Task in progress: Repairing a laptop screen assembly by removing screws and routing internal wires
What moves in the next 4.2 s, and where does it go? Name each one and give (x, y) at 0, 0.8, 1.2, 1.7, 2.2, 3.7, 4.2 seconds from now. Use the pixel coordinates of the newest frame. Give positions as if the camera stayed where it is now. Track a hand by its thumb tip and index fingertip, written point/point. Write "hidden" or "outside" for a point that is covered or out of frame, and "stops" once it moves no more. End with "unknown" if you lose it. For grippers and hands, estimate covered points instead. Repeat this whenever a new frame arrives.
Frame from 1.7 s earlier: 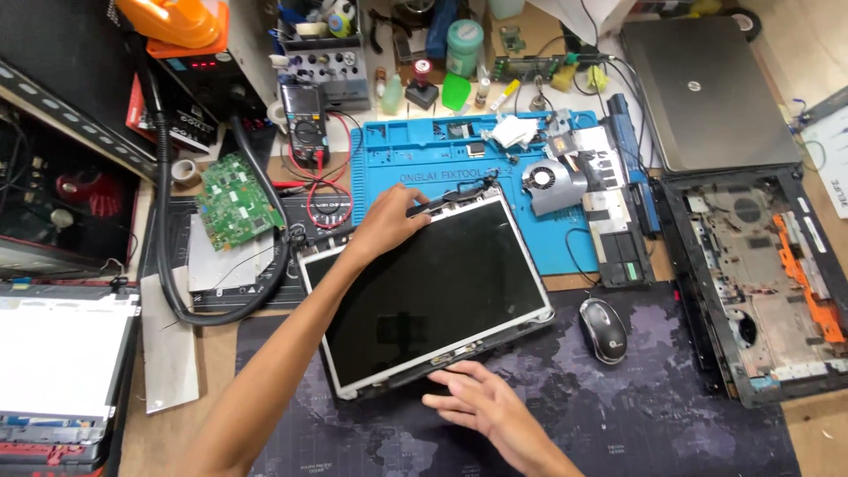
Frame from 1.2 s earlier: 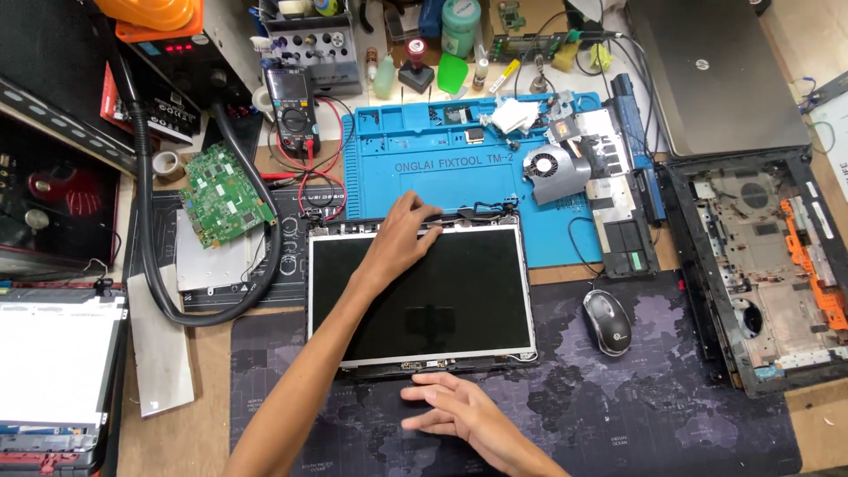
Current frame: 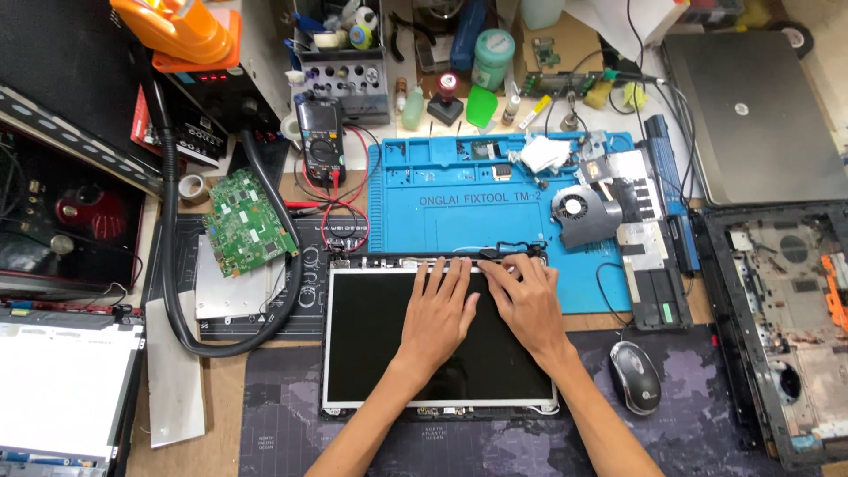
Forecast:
right hand: (488, 276)/(480, 269) (490, 274)/(483, 266) (491, 277)/(481, 264) (490, 281)/(479, 263) (490, 280)/(477, 264) (489, 280)/(479, 265) (524, 270)/(507, 261)

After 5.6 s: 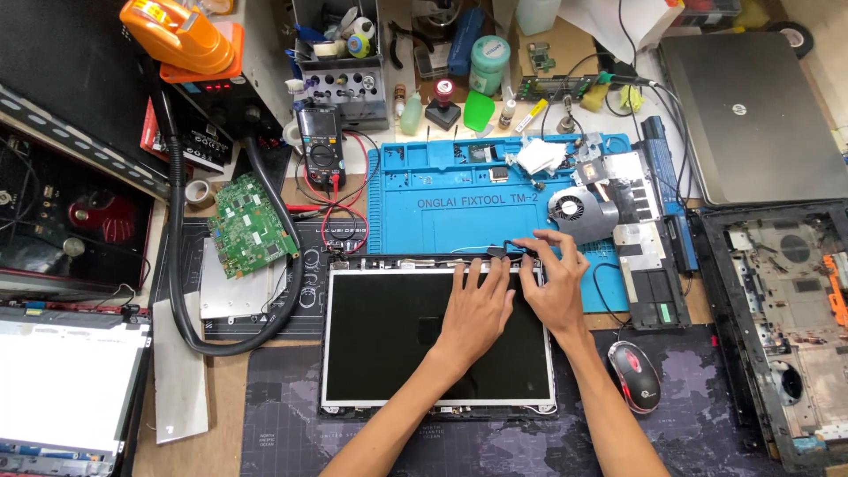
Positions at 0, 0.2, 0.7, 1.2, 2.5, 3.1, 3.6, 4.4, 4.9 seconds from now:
black display cable: (506, 246) (507, 246) (507, 244) (506, 243) (508, 246) (513, 241) (516, 246) (522, 249) (526, 249)
left hand: (513, 293)/(508, 261) (511, 293)/(508, 261) (512, 290)/(508, 264) (511, 281)/(509, 261) (486, 267)/(487, 261) (492, 247)/(501, 243) (495, 259)/(505, 239) (521, 255)/(519, 250) (517, 254)/(521, 248)
right hand: (527, 257)/(515, 245) (527, 256)/(515, 245) (527, 255)/(516, 246) (527, 257)/(514, 244) (524, 261)/(519, 237) (533, 262)/(530, 235) (534, 257)/(530, 233) (532, 255)/(530, 234) (561, 255)/(557, 233)

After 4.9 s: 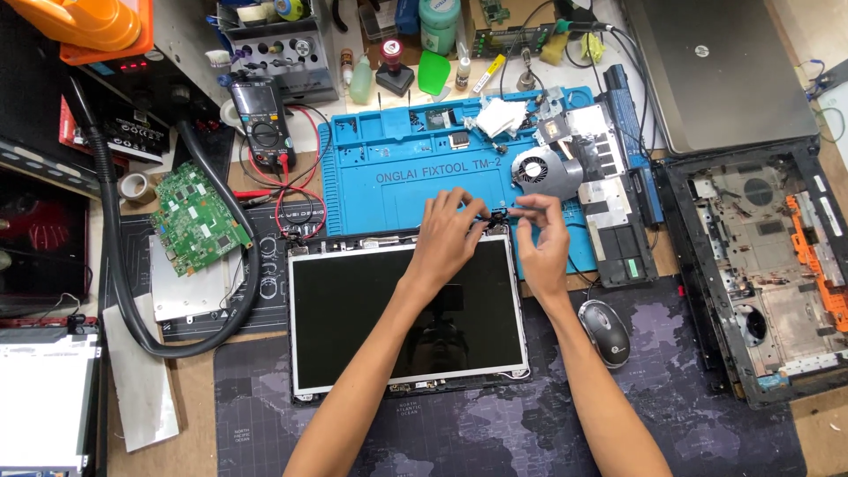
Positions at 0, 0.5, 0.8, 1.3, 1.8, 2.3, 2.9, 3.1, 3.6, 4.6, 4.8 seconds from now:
thin white antenna wire: (447, 222) (447, 222) (447, 222) (458, 218) (420, 221) (419, 214) (420, 210) (417, 209) (466, 166) (388, 183) (388, 183)
black display cable: (490, 219) (483, 236) (479, 237) (481, 237) hidden hidden hidden hidden (474, 236) (475, 235) (484, 236)
left hand: (482, 225)/(485, 218) (472, 250)/(473, 251) (472, 250)/(472, 249) (473, 249)/(471, 250) (473, 254)/(473, 251) (474, 247)/(473, 244) (473, 246)/(472, 234) (470, 259)/(458, 231) (472, 259)/(459, 232) (469, 244)/(466, 227) (476, 227)/(467, 224)
right hand: (525, 222)/(519, 199) (522, 220)/(503, 218) (487, 219)/(474, 211) (487, 219)/(491, 220) (446, 220)/(449, 223) (451, 196)/(453, 208) (451, 197)/(455, 211) (443, 188)/(440, 205) (509, 147)/(496, 152) (489, 187)/(481, 175) (507, 212)/(504, 198)

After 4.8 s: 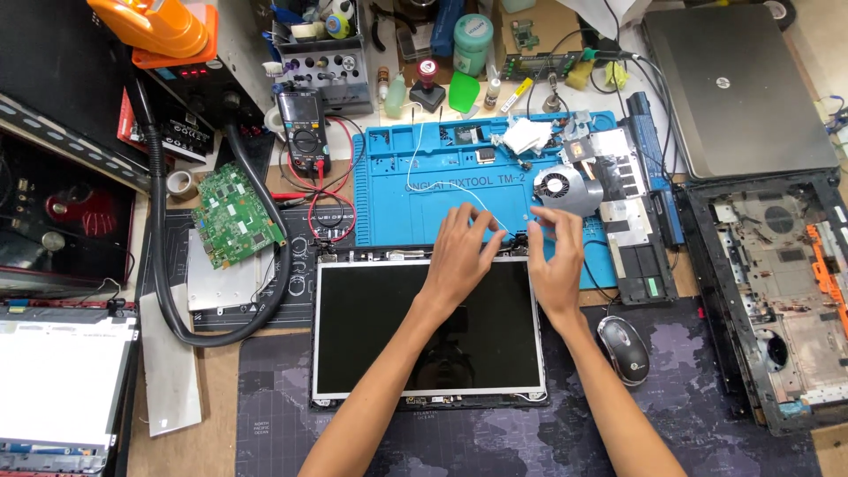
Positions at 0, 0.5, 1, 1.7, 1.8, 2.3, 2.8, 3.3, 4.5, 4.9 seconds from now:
left hand: (503, 235)/(494, 232) (503, 233)/(503, 230) (508, 236)/(506, 236) (507, 231)/(508, 232) (506, 233)/(507, 232) (507, 233)/(506, 234) (505, 234)/(504, 235) (525, 240)/(518, 233) (509, 250)/(510, 238) (509, 250)/(508, 239)
right hand: (535, 221)/(533, 208) (525, 233)/(523, 219) (524, 240)/(517, 221) (523, 242)/(515, 224) (523, 242)/(515, 225) (523, 244)/(515, 224) (525, 243)/(518, 221) (521, 241)/(518, 226) (518, 249)/(516, 229) (518, 248)/(516, 227)

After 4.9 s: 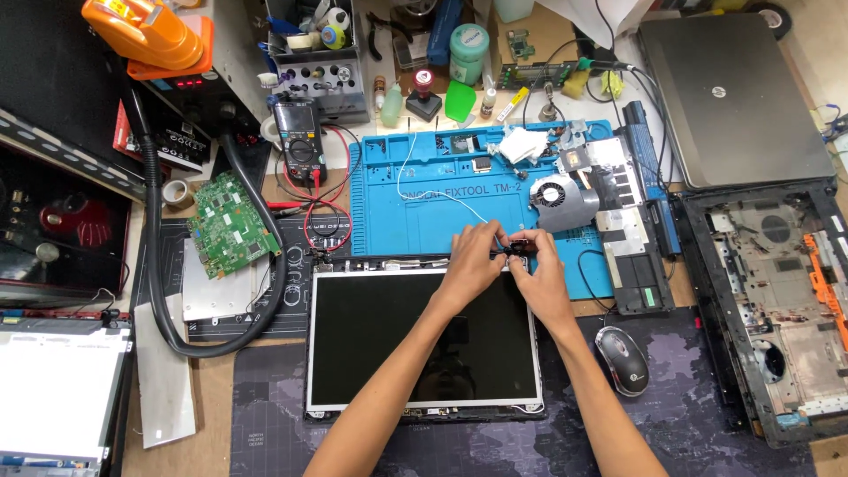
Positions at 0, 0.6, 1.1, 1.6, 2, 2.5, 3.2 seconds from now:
black display cable: (506, 248) (506, 247) (501, 246) (500, 246) (500, 247) (506, 249) (483, 256)
left hand: (504, 260)/(503, 249) (505, 257)/(505, 248) (508, 254)/(508, 247) (506, 251)/(505, 247) (501, 258)/(500, 247) (502, 256)/(496, 250) (464, 279)/(459, 243)

